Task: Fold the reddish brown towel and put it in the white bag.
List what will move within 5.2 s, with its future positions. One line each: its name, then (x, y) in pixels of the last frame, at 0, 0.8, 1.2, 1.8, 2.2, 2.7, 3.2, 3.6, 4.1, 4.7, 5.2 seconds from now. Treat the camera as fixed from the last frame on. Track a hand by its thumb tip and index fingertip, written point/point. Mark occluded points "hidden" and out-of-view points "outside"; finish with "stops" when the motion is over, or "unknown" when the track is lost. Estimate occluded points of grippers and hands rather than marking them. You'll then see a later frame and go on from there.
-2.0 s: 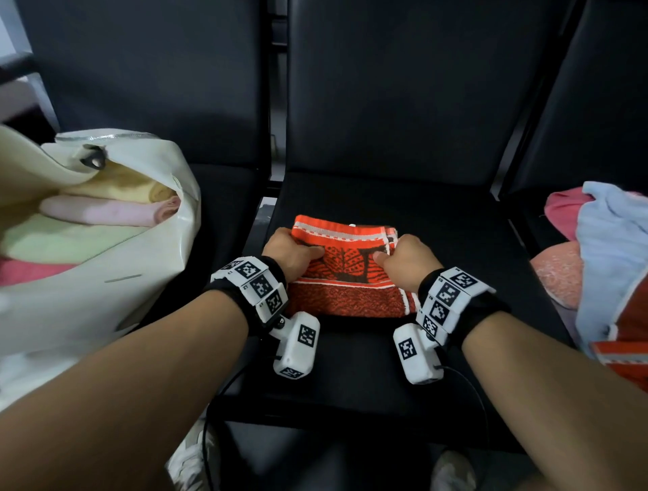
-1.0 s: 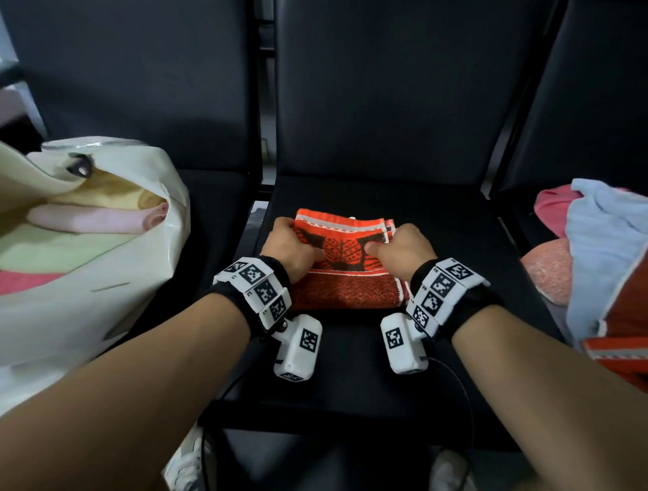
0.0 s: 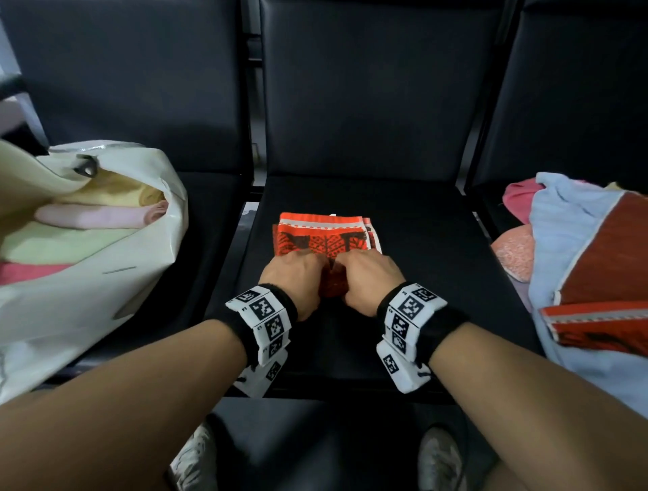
reddish brown towel with orange border: (327, 251) (338, 263) (341, 277) (337, 281) (337, 287) (346, 295) (338, 291) (336, 289) (307, 261) (124, 241) (2, 207)
left hand: (318, 285)/(326, 268) (342, 301)/(339, 286) (309, 284)/(323, 252) (312, 268)/(303, 257) (311, 265)/(302, 259) (328, 269)/(339, 256) (325, 310)/(333, 267) (323, 299)/(326, 277) (300, 252)/(302, 238) (95, 238)/(121, 216) outside/(3, 181)
right hand: (351, 290)/(338, 275) (361, 292)/(348, 278) (354, 310)/(351, 272) (357, 271)/(370, 268) (357, 269)/(376, 274) (361, 273)/(372, 249) (347, 309)/(340, 280) (353, 294)/(345, 276) (318, 268)/(313, 248) (169, 266)/(149, 230) (54, 214)/(34, 184)

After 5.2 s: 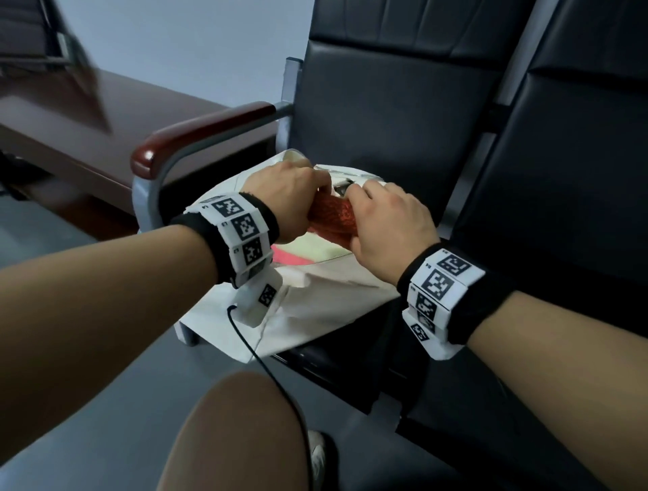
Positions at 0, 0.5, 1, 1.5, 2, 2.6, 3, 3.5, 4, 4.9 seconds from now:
reddish brown towel with orange border: (331, 216) (315, 190) (312, 212) (312, 234) (311, 237) (314, 242) (314, 237) (337, 247) stops
left hand: (310, 212)/(325, 194) (302, 181)/(313, 166) (296, 205)/(310, 192) (296, 236)/(308, 223) (290, 240)/(289, 236) (306, 238)/(291, 242) (306, 224)/(297, 232) (382, 206)/(380, 213) outside outside
right hand: (358, 230)/(352, 204) (333, 204)/(342, 181) (334, 214)/(329, 193) (331, 256)/(334, 229) (330, 253)/(323, 239) (316, 264)/(320, 237) (311, 252)/(321, 235) (396, 241)/(402, 231) outside outside

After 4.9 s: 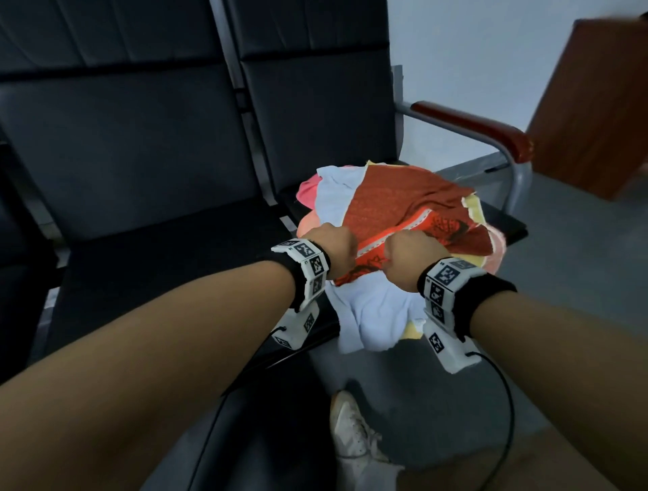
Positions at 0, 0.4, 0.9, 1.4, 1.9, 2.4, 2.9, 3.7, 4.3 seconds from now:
reddish brown towel with orange border: (410, 211) (408, 210) (405, 209) (405, 204) (390, 201) (336, 223) (180, 237) (4, 258) outside
left hand: (347, 256)/(346, 260) (356, 279)/(347, 257) (354, 256)/(353, 259) (354, 226)/(352, 234) (338, 254)/(323, 252) (207, 211)/(208, 224) (65, 152)/(66, 201) unknown
right hand: (390, 264)/(399, 264) (384, 269)/(387, 261) (387, 265)/(388, 248) (391, 249)/(397, 243) (367, 234)/(373, 226) (282, 219)/(291, 204) (123, 170)/(136, 162) unknown

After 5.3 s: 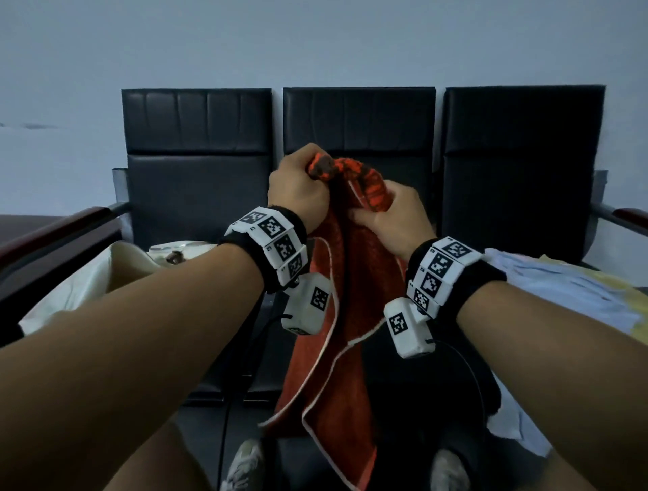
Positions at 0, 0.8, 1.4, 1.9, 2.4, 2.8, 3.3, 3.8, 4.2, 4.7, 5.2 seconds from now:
reddish brown towel with orange border: (346, 309) (337, 321) (331, 332) (329, 337) (332, 339) stops
left hand: (313, 178)/(333, 171) (348, 241)/(343, 232) (312, 255)/(312, 253) (322, 255)/(332, 249) (331, 267)/(327, 271) (329, 260)/(322, 280) (333, 266)/(330, 278) (318, 257)/(319, 270) (336, 269)/(334, 266) (328, 264)/(328, 265) (328, 262)/(328, 264)
right hand: (346, 213)/(357, 204) (348, 250)/(348, 248) (338, 266)/(348, 267) (323, 267)/(329, 266) (354, 261)/(359, 263) (348, 255)/(354, 265) (335, 287)/(325, 263) (326, 286)/(329, 281) (336, 268)/(338, 268) (339, 262)/(342, 266) (341, 262)/(345, 267)

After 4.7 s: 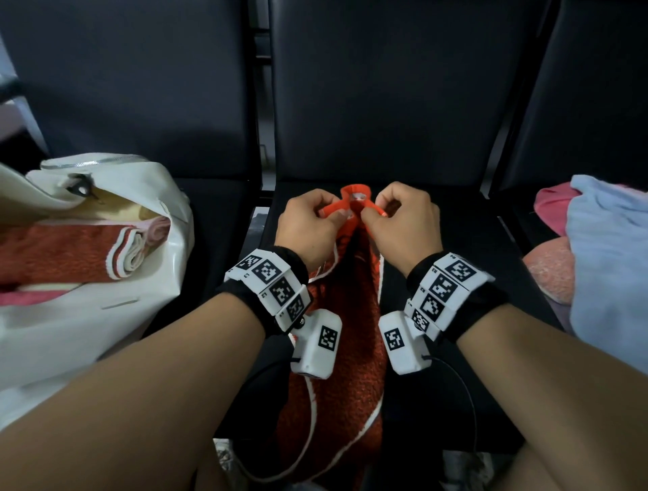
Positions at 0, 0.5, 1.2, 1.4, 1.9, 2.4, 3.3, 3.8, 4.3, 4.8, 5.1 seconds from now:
left hand: (346, 207)/(346, 211) (346, 204)/(346, 209) (361, 204)/(361, 205) (357, 206)/(355, 212) (340, 192)/(348, 220) (361, 193)/(351, 203) (310, 181)/(333, 197) (307, 179)/(325, 195) (328, 166)/(326, 187) (342, 192)/(331, 187) (316, 182)/(306, 175)
right hand: (365, 205)/(372, 214) (369, 205)/(375, 216) (363, 207)/(354, 196) (361, 205)/(360, 200) (346, 218)/(351, 208) (348, 220)/(337, 201) (382, 180)/(362, 202) (351, 207)/(351, 200) (355, 204)/(357, 192) (346, 218)/(355, 203) (366, 183)/(374, 204)

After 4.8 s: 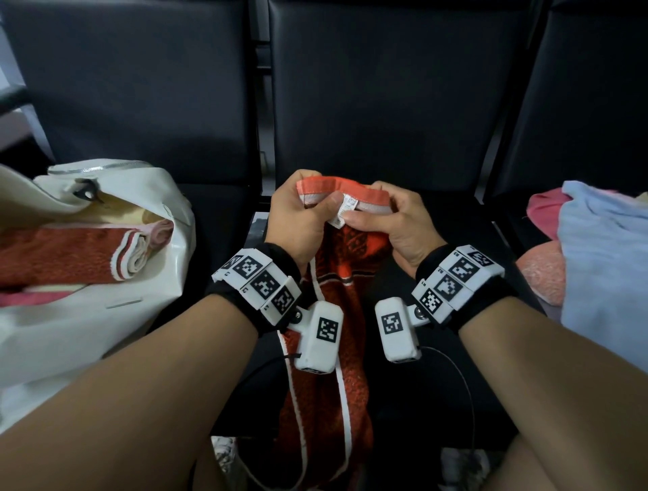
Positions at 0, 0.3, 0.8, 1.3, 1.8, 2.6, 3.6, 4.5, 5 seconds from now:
reddish brown towel with orange border: (344, 329) (340, 328) (342, 324) (348, 352) (355, 388) outside (482, 333) (500, 276) outside
left hand: (339, 195)/(328, 191) (314, 186)/(305, 180) (315, 174)/(308, 165) (336, 195)/(329, 189) (346, 184)/(336, 186) unknown
right hand: (343, 220)/(351, 206) (361, 187)/(369, 207) (372, 188)/(385, 174) (368, 199)/(377, 202) (442, 184)/(448, 206) unknown

